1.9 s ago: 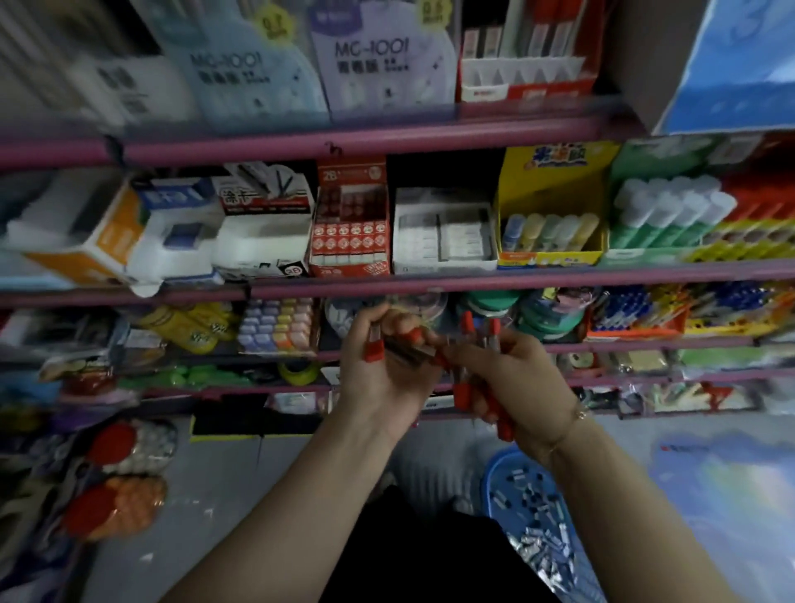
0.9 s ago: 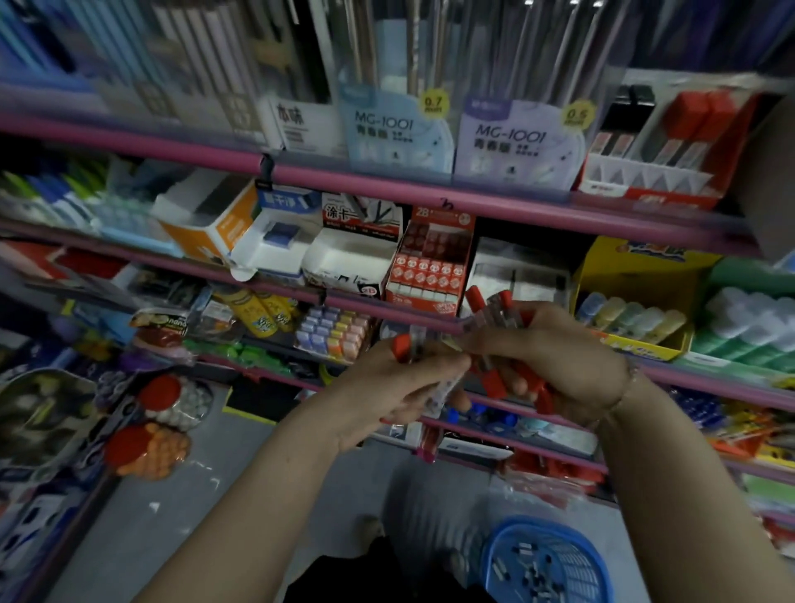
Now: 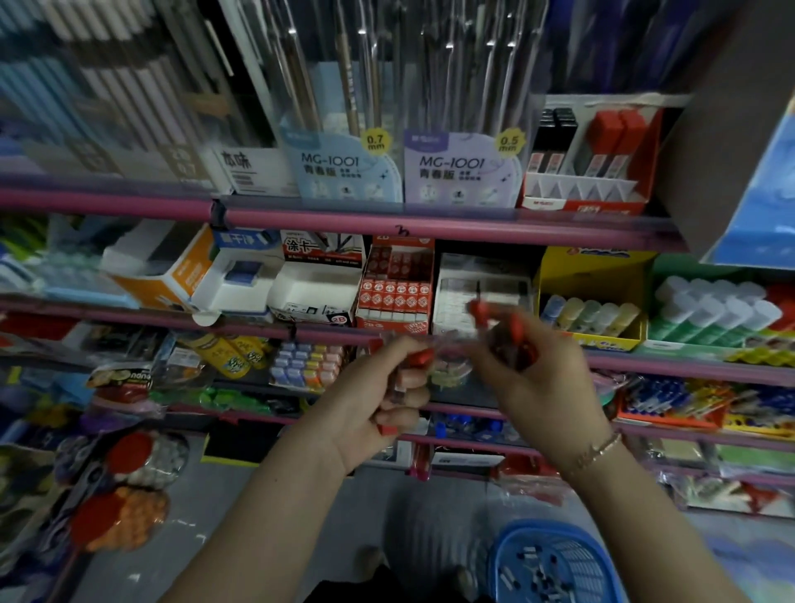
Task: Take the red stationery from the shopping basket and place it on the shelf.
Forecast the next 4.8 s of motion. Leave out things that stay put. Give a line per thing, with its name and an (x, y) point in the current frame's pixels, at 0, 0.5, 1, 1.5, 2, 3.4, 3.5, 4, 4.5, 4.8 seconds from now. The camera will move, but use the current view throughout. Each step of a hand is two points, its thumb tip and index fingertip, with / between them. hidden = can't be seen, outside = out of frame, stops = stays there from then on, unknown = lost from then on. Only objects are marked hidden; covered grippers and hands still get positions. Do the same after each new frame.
bunch of red-capped pencil lead cases: (507, 338) (543, 360) (677, 136) (633, 31) (676, 11) (634, 81) (626, 79) (700, 18) (665, 230) (679, 258)
small bunch of red-capped pencil lead cases: (404, 379) (436, 346) (503, 242) (523, 222) (570, 215) (616, 232) (616, 225) (547, 182) (568, 140) (545, 135)
red-capped pencil lead case: (445, 348) (507, 321) (587, 213) (594, 118) (661, 112) hidden hidden (648, 137) stops
red-capped pencil lead case: hidden hidden hidden hidden hidden hidden hidden hidden (628, 197) (610, 196)
left hand: (436, 342)/(433, 364) (491, 353)/(485, 369) (561, 239)/(575, 241) (551, 210)/(561, 174) (600, 212)/(591, 141) (605, 245)/(639, 180) (604, 242)/(642, 173) (594, 179)/(595, 193) (650, 157)/(653, 156) (616, 150)/(600, 174)
right hand: (464, 343)/(464, 324) (496, 335)/(512, 376) (595, 192)/(633, 182) (615, 69)/(628, 58) (691, 25)/(726, 2) (669, 93)/(659, 83) (667, 83)/(660, 64) (654, 65)/(680, 79) (576, 246)/(584, 246) (620, 215)/(611, 230)

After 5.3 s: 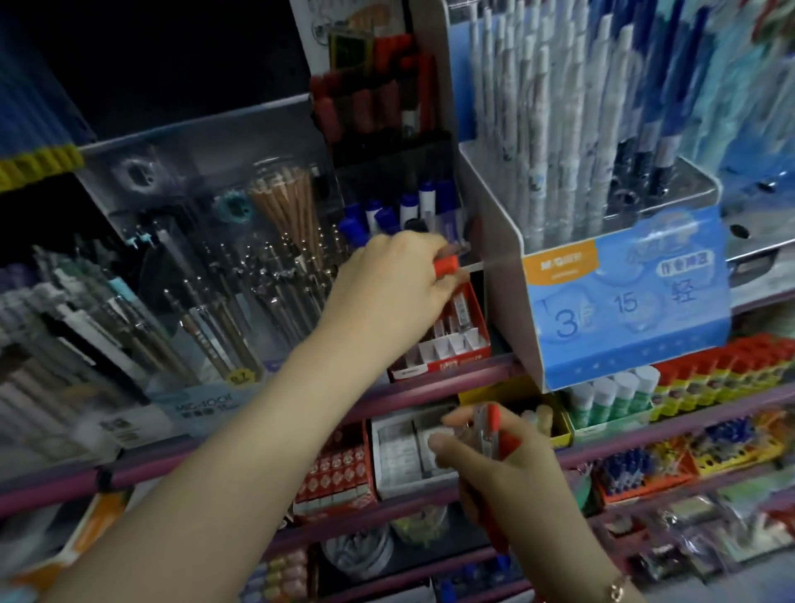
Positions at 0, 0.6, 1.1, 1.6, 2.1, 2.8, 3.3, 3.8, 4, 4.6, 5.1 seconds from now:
bunch of red-capped pencil lead cases: (487, 448) (480, 451) (466, 453) (512, 423) (502, 424) (522, 409) (492, 449) (491, 442) (490, 437) (500, 431) (499, 418)
small bunch of red-capped pencil lead cases: (445, 261) (467, 275) (389, 382) (319, 416) (361, 399) (429, 317) (447, 272) (451, 280) (438, 283) (453, 308) (404, 375)
red-capped pencil lead case: hidden hidden hidden (419, 395) (412, 438) (467, 369) (470, 292) (471, 287) (471, 291) hidden hidden
left hand: (471, 264)/(447, 285) (490, 272)/(466, 255) (452, 399)/(442, 410) (378, 399)/(387, 413) (431, 416)/(425, 415) (485, 350)/(456, 356) (470, 272)/(462, 295) (471, 274)/(466, 293) (468, 279)/(465, 303) (467, 296)/(469, 274) (472, 361)/(466, 414)
right hand: (427, 435)/(443, 433) (415, 459)/(453, 449) (405, 472)/(401, 440) (439, 404)/(430, 400) (419, 422)/(414, 401) (458, 408)/(475, 420) (441, 456)/(447, 408) (433, 454)/(459, 432) (435, 450)/(457, 429) (444, 441)/(460, 429) (436, 331)/(450, 411)

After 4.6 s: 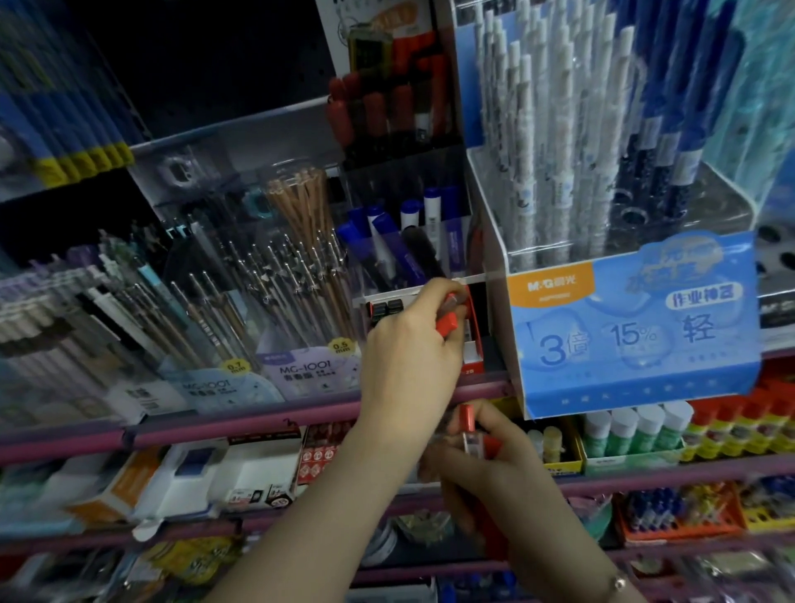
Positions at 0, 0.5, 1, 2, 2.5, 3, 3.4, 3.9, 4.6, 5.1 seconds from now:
bunch of red-capped pencil lead cases: (477, 450) (457, 441) (460, 398) (469, 413) (465, 421) (467, 416) (467, 414) (427, 421) (477, 471) (475, 492)
small bunch of red-capped pencil lead cases: (447, 318) (362, 385) (321, 368) (327, 318) (431, 277) (442, 300) (436, 326) (325, 335) (428, 295) (463, 322)
red-capped pencil lead case: hidden hidden (386, 369) (400, 347) (459, 301) (465, 309) hidden hidden hidden hidden
red-capped pencil lead case: hidden hidden hidden hidden hidden hidden hidden (368, 383) (443, 323) (433, 342)
left hand: (463, 307)/(467, 285) (429, 380)/(419, 432) (374, 346)/(375, 390) (391, 318)/(388, 321) (463, 279)/(461, 296) (467, 290)/(471, 286) (469, 312)/(480, 277) (378, 333)/(388, 345) (465, 294)/(441, 323) (471, 321)/(486, 283)
right hand: (415, 452)/(439, 441) (411, 343)/(408, 426) (404, 389)/(390, 367) (414, 371)/(406, 379) (432, 407)/(501, 333) (425, 408)/(478, 331) (417, 410)/(482, 326) (360, 419)/(373, 342) (437, 399)/(437, 458) (444, 405)/(457, 450)

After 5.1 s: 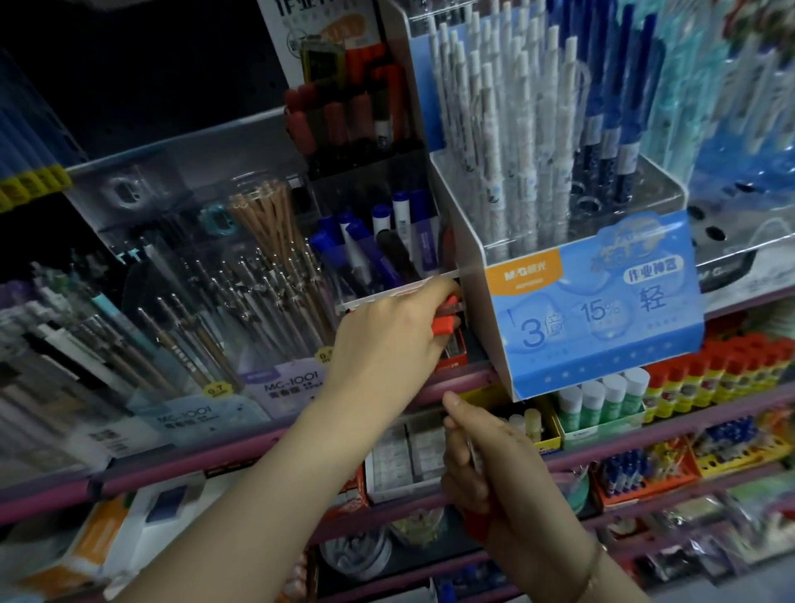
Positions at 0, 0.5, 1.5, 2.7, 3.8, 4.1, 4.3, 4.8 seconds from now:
bunch of red-capped pencil lead cases: (477, 479) (468, 462) (449, 424) (469, 418) (453, 408) (472, 361) (446, 336) (434, 321)
small bunch of red-capped pencil lead cases: (445, 318) (382, 386) (337, 349) (434, 325) (364, 415) (434, 385) (433, 381) (425, 378)
red-capped pencil lead case: (431, 336) (424, 357) (424, 357) hidden hidden hidden hidden hidden
left hand: (453, 316)/(462, 279) (443, 422)/(432, 410) (381, 347)/(375, 373) (455, 314)/(458, 286) (427, 428)/(433, 404) (469, 397)/(454, 328) (462, 391)/(451, 331) (449, 387)/(437, 330)
right hand: (437, 400)/(455, 442) (353, 484)/(369, 392) (407, 409)/(416, 433) (450, 422)/(473, 415) (453, 417)/(429, 402) (489, 366)/(459, 364) (464, 320)/(441, 330) (441, 297)/(427, 303)

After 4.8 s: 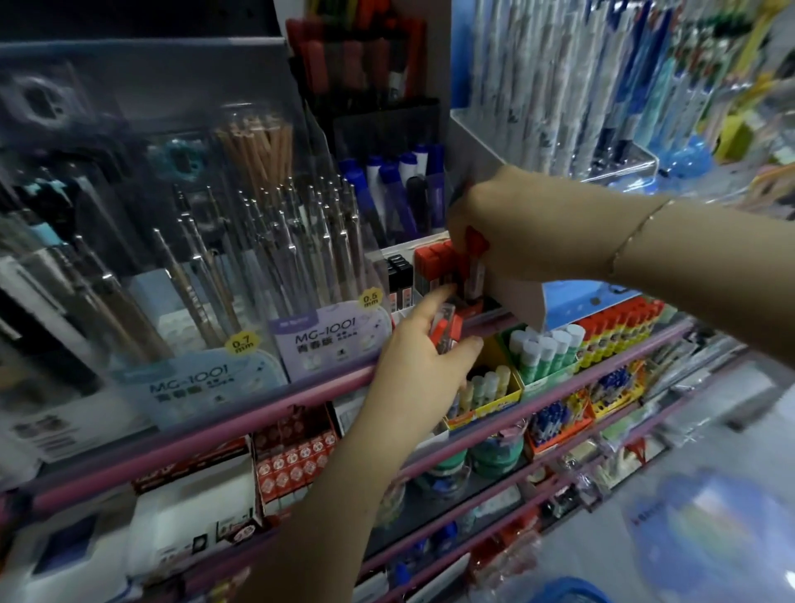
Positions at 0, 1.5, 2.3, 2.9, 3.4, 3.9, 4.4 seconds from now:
bunch of red-capped pencil lead cases: (476, 264) hidden (489, 274) (489, 274) (489, 274) hidden hidden
small bunch of red-capped pencil lead cases: (447, 328) (465, 347) (421, 345) (391, 373) (393, 363) (351, 372) (361, 366)
red-capped pencil lead case: hidden hidden hidden (504, 303) (468, 370) (476, 302) (440, 322)
left hand: (476, 332)/(455, 282) (487, 340)/(477, 316) (467, 327)/(482, 338) (409, 289)/(458, 296) (392, 292)/(453, 261) (398, 317)/(408, 275) (417, 327)/(448, 356)
right hand: (483, 240)/(460, 250) (477, 270)/(466, 275) (469, 327)/(422, 319) (511, 272)/(503, 271) (415, 379)/(406, 384) (486, 298)/(500, 332) (473, 288)/(477, 316)

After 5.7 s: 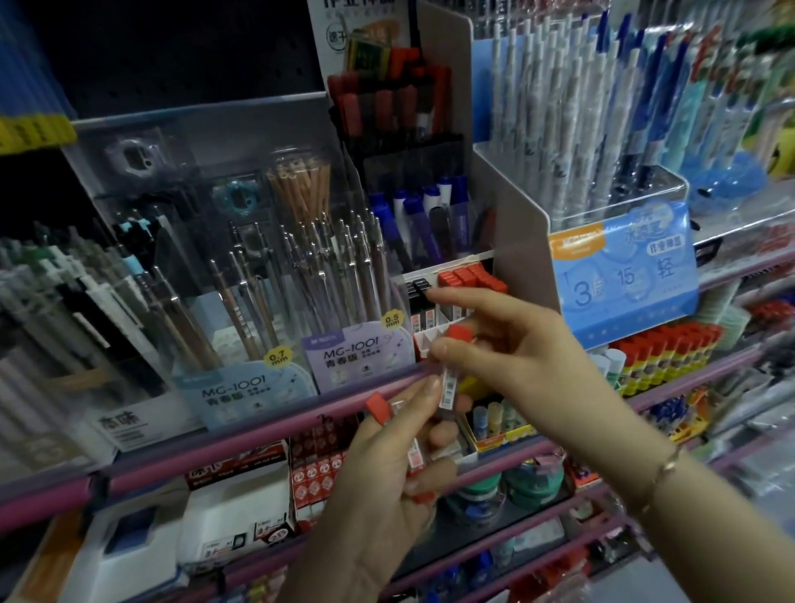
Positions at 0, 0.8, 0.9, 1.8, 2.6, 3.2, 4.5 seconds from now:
small bunch of red-capped pencil lead cases: (402, 445) (411, 413) (410, 416) (411, 398) (460, 369) (468, 370) (472, 293)
red-capped pencil lead case: (452, 366) (476, 284) (473, 287) (470, 299) (470, 299) (470, 299) hidden
left hand: (447, 382)/(455, 371) (443, 394)/(469, 379) (439, 395)/(467, 385) (439, 354)/(462, 325) (453, 380)/(472, 351) (439, 385)/(456, 366) (469, 334)/(466, 329)
right hand: (432, 348)/(417, 301) (465, 272)/(450, 266) (463, 276)/(452, 273) (426, 390)/(442, 379) (474, 372)/(441, 370) (476, 357)/(475, 363) (471, 290)/(456, 289)

